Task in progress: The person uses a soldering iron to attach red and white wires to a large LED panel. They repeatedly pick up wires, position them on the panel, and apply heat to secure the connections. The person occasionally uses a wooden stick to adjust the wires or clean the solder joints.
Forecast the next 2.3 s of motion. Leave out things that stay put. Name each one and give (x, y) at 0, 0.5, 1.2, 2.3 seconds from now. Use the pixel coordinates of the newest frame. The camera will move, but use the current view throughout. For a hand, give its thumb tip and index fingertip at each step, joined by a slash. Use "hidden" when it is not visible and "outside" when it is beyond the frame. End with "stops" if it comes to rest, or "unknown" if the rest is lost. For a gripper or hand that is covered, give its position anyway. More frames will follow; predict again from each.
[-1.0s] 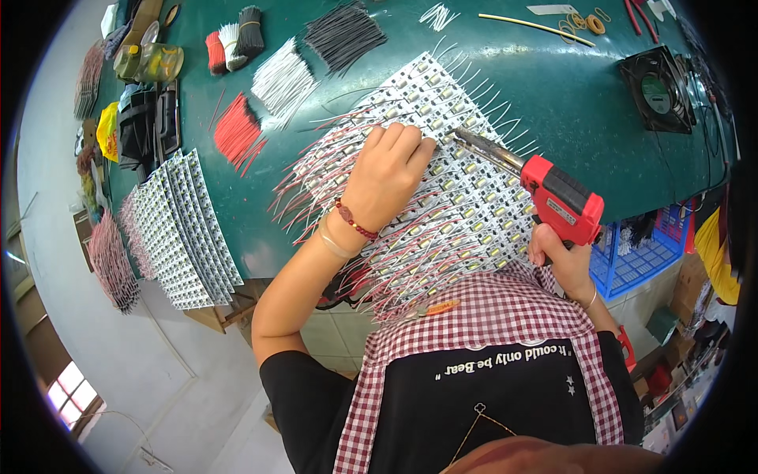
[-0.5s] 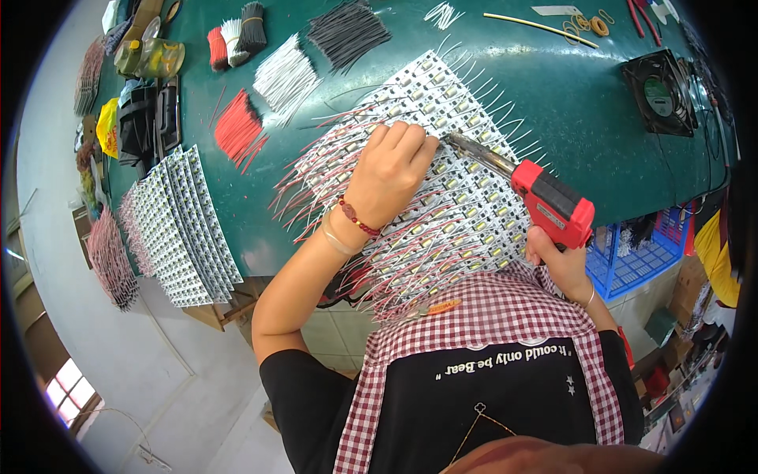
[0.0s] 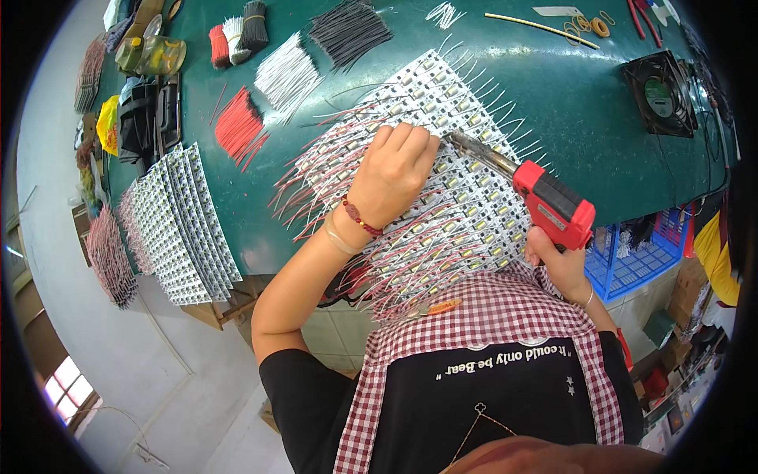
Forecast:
red and black soldering gun: (547, 201) (563, 203) (554, 216) (561, 219)
left hand: (421, 157)/(436, 140) (421, 154)/(432, 141) (431, 169)/(446, 153) (425, 166)/(437, 154)
right hand: (531, 230)/(526, 213) (544, 230)/(538, 206) (537, 243)/(534, 240) (540, 246)/(536, 222)

